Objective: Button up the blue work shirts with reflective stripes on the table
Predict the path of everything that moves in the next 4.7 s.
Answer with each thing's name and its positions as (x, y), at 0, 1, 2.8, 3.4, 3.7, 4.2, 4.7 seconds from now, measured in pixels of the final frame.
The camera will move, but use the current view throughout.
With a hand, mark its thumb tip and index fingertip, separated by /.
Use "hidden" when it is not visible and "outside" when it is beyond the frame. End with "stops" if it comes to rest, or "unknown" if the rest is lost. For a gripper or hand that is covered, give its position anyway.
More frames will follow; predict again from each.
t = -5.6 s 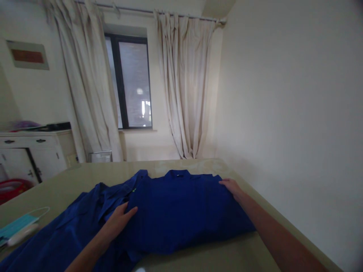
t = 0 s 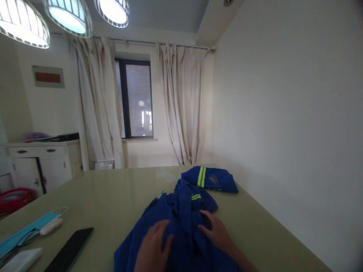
unfolded blue work shirt with reflective stripes: (176, 230) (209, 241) (172, 226) (171, 204) stops
left hand: (171, 235)/(171, 223) (194, 258)/(193, 248) outside/(175, 252) (174, 214)/(174, 208) (174, 225)/(177, 222) (167, 208)/(166, 216) (178, 225)/(178, 230)
right hand: (199, 223)/(199, 210) (195, 216)/(194, 208) (221, 247)/(211, 227) (177, 210)/(178, 203) (190, 195)/(186, 196) (180, 234)/(179, 224) (188, 202)/(190, 205)

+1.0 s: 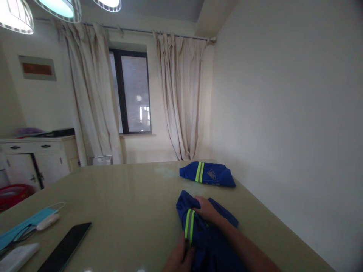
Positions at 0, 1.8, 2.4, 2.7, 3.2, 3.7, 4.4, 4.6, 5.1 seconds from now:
unfolded blue work shirt with reflective stripes: (207, 234) (170, 221) (169, 199) stops
left hand: (192, 251)/(191, 240) (169, 268)/(173, 245) (172, 209)/(172, 203) (172, 219)/(175, 217) (165, 203)/(164, 210) (176, 219)/(176, 224) (168, 213)/(175, 212) (175, 216)/(177, 213) (171, 210)/(173, 210)
right hand: (193, 211)/(192, 202) (218, 240)/(209, 221) (175, 205)/(176, 198) (188, 190)/(184, 192) (178, 228)/(177, 218) (186, 197)/(188, 200) (177, 205)/(178, 208) (174, 206)/(177, 209) (175, 208)/(174, 209)

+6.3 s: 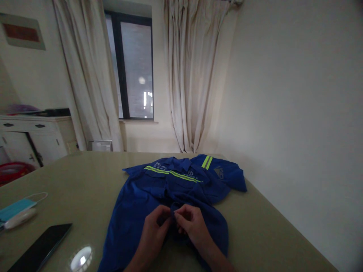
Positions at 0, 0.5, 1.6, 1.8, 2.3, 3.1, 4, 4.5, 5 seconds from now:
unfolded blue work shirt with reflective stripes: (169, 201) (170, 200) (170, 200) (170, 201) (169, 202) (166, 230) (171, 214) (168, 208) (168, 211)
left hand: (173, 215)/(173, 217) (174, 215)/(175, 214) (174, 215)/(172, 212) (175, 216)/(172, 211) (174, 224)/(178, 219) outside (171, 216)/(170, 216) (170, 225)/(171, 226) (171, 219)/(172, 219)
right hand: (174, 211)/(174, 217) (174, 218)/(177, 219) (177, 216)/(176, 218) (177, 212)/(178, 216) (178, 215)/(179, 221) outside (185, 206)/(182, 210) (178, 221)/(175, 211) (177, 212)/(175, 213)

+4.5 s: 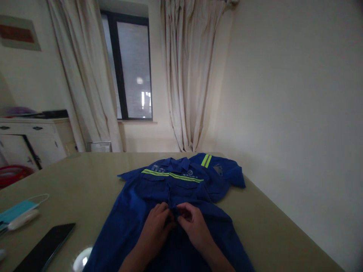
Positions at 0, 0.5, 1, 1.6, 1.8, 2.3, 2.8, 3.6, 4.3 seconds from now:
left hand: (172, 222)/(173, 223) (172, 216)/(173, 216) (172, 217)/(171, 222) (170, 212)/(170, 217) (171, 213)/(170, 218) (174, 218)/(176, 222) (171, 214)/(173, 210) (173, 214)/(171, 217) (173, 210)/(174, 213)
right hand: (179, 217)/(176, 208) (178, 209)/(176, 210) (182, 206)/(178, 204) (177, 213)/(177, 209) (180, 210)/(180, 206) (179, 210)/(177, 204) (181, 206)/(178, 201) (175, 216)/(174, 221) (174, 222)/(170, 224)

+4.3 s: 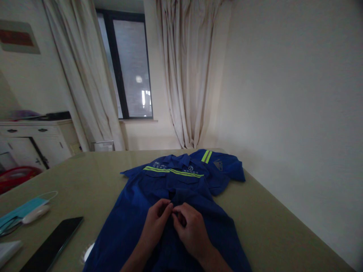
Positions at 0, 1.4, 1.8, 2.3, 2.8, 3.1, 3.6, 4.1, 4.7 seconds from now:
left hand: (174, 204)/(175, 207) (172, 225)/(176, 227) (171, 214)/(176, 216) (168, 214)/(170, 216) (170, 213)/(175, 212) (173, 211)/(176, 213) (172, 209)/(172, 209) (170, 212)/(173, 207) (171, 212)/(177, 208)
right hand: (175, 214)/(172, 216) (181, 209)/(180, 215) (176, 209)/(178, 218) (177, 212)/(174, 216) (176, 212)/(174, 215) (174, 214)/(175, 215) (174, 213)/(174, 212) (172, 210)/(175, 212) (172, 209)/(175, 213)

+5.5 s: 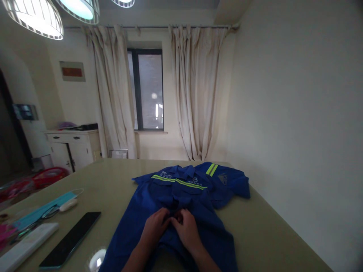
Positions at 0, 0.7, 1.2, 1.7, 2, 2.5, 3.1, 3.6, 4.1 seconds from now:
unfolded blue work shirt with reflective stripes: (175, 209) (169, 218) (171, 220) (175, 210) (172, 208) stops
left hand: (167, 217)/(169, 217) (163, 239)/(170, 240) (167, 235)/(170, 237) (174, 212)/(174, 212) (173, 215)/(173, 215) (173, 218)/(174, 219) (171, 213)/(174, 217) (172, 215)/(176, 212) (174, 207)/(173, 210)
right hand: (173, 218)/(174, 218) (181, 210)/(186, 205) (186, 208)/(184, 213) (181, 211)/(178, 207) (177, 211)/(178, 206) (180, 217)/(174, 215) (175, 212)/(172, 215) (179, 213)/(176, 215) (176, 213)/(174, 213)

